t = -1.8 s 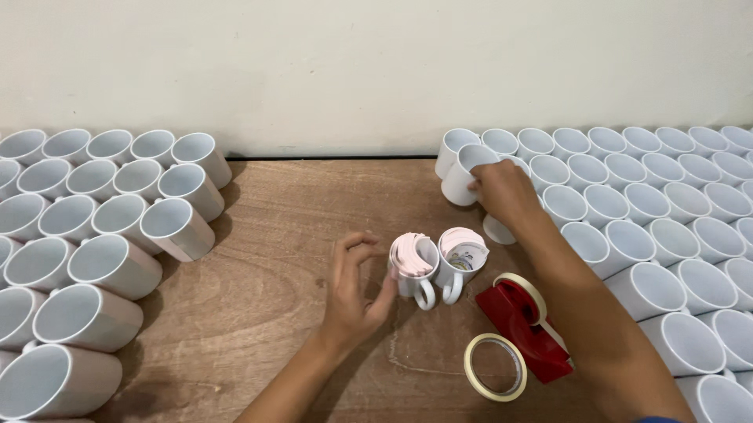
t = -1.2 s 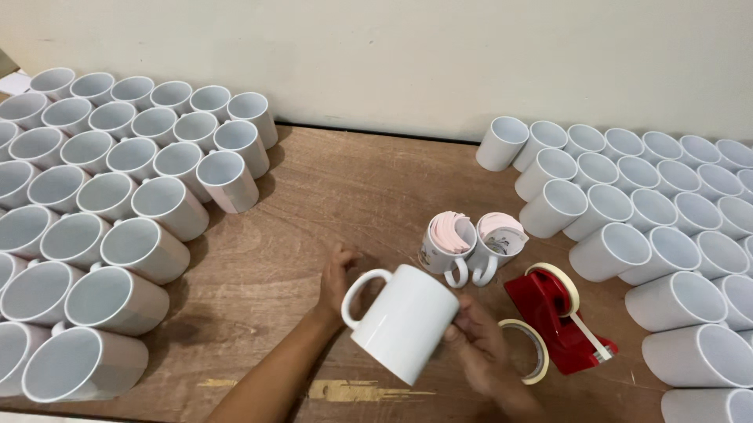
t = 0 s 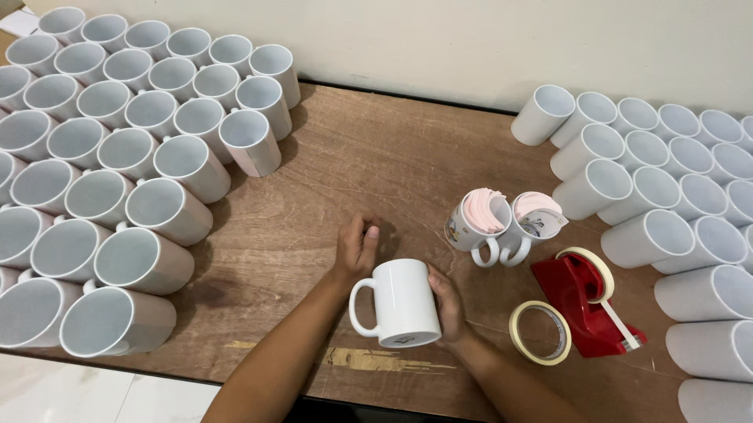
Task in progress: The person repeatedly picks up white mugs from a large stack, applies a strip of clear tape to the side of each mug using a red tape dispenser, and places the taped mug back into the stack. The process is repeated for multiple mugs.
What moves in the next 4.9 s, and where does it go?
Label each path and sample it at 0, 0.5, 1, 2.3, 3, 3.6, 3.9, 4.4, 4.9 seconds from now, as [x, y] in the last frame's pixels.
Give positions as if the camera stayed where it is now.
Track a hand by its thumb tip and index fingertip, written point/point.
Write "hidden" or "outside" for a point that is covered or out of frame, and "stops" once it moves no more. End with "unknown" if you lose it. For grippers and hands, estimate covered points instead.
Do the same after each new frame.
plain white mug: [405, 303] [413, 301] [409, 308] [408, 280] [431, 276] [474, 311] [471, 334] [463, 342] [462, 340]
pale pink transfer paper sheet: hidden hidden hidden hidden hidden hidden hidden [516, 205] [509, 288]
left hand: [371, 226]/[380, 224] [380, 234]/[390, 246] [384, 241]/[386, 253] [362, 227]/[389, 244] [422, 282]/[421, 268] [474, 329]/[466, 326] [474, 352]/[464, 350] [471, 359]/[467, 344] [460, 353]/[457, 345]
right hand: [429, 278]/[406, 263] [443, 276]/[420, 269] [438, 286]/[418, 282] [400, 348]/[425, 263] [455, 307]/[464, 252] [543, 287]/[538, 265] [516, 238]/[503, 211] [521, 222]/[516, 200] [529, 266]/[545, 233]

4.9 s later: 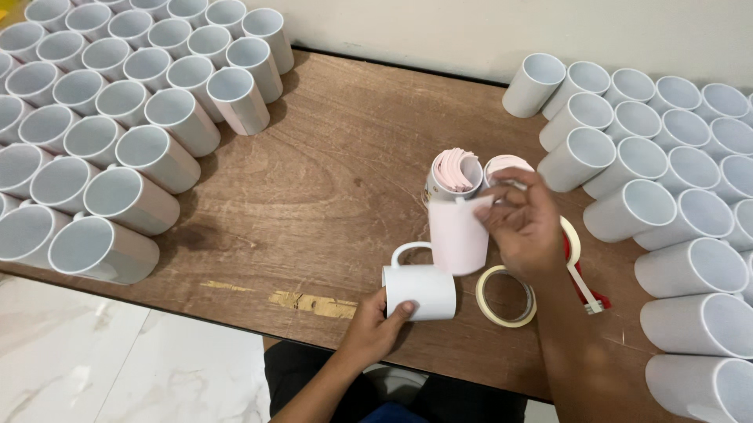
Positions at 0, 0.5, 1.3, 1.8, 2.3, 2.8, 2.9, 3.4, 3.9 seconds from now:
pale pink transfer paper sheet: [458, 235] [416, 290] [418, 288] [418, 288] [418, 290] stops
left hand: [413, 301]/[416, 298] [408, 288]/[408, 296] [401, 312]/[394, 270] [400, 308]/[396, 270] [403, 316]/[394, 272] stops
right hand: [478, 213]/[495, 180] [406, 285]/[410, 268] [426, 312]/[421, 281] [429, 313]/[419, 277] [431, 317]/[426, 274] [429, 321]/[427, 276] stops

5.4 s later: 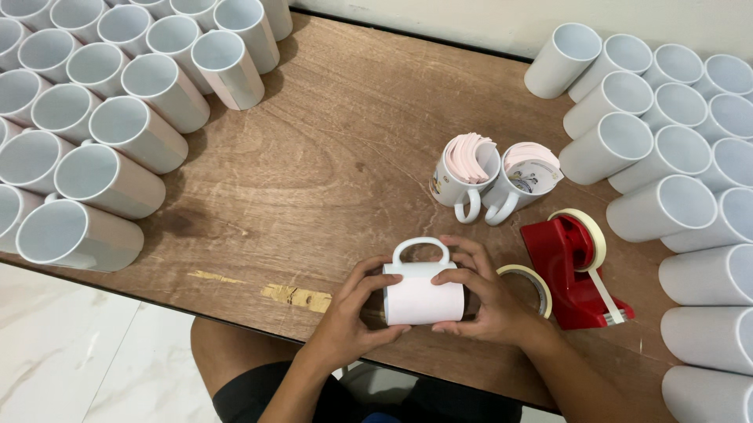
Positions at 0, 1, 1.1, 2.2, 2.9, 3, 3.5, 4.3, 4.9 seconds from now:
right hand: [432, 330]/[434, 284] [435, 332]/[434, 282] [435, 331]/[434, 281] [442, 333]/[440, 279] [576, 298]/[590, 288] [646, 312]/[661, 309] [642, 308]/[639, 295] [630, 314]/[613, 319] [624, 339]/[654, 336]

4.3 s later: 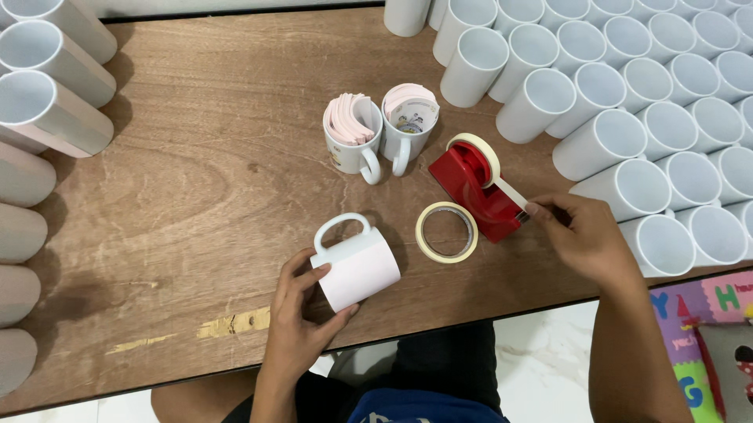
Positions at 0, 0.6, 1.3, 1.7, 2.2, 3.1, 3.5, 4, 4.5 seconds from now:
short strip of tape: hidden hidden [532, 223] [516, 240] [368, 243] hidden hidden [345, 263] [344, 260]
left hand: [354, 308]/[328, 269] [352, 308]/[325, 269] [347, 312]/[323, 276] [345, 312]/[321, 276] [341, 316]/[324, 277] [342, 314]/[326, 275] [342, 315]/[327, 276] [345, 312]/[325, 273] [352, 312]/[326, 274]
right hand: [531, 207]/[521, 217] [537, 229]/[557, 216] [533, 227]/[556, 216] [511, 238]/[516, 229] [367, 244]/[363, 244] [350, 269]/[353, 243] [344, 256]/[368, 238] [355, 310]/[354, 239] [516, 205]/[514, 198]

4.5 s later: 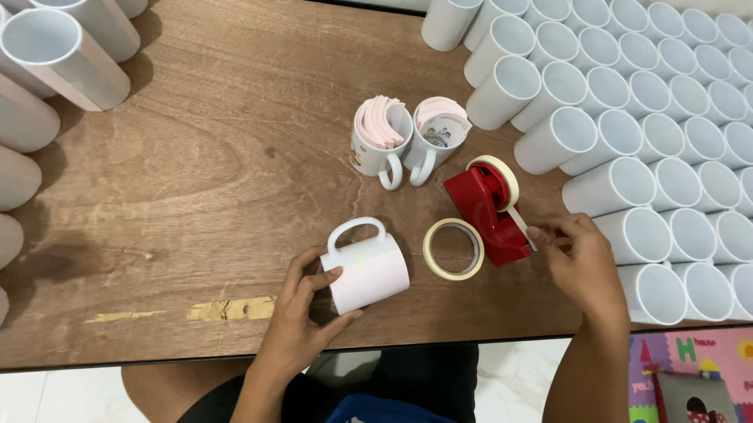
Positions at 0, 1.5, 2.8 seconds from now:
short strip of tape: [360, 260] [356, 255] [351, 246]
short strip of tape: hidden [541, 259] [371, 292]
left hand: [359, 314]/[341, 272] [359, 311]/[336, 266] [356, 303]/[330, 258]
right hand: [533, 233]/[531, 225] [542, 262]/[558, 256] [373, 290]/[406, 297]

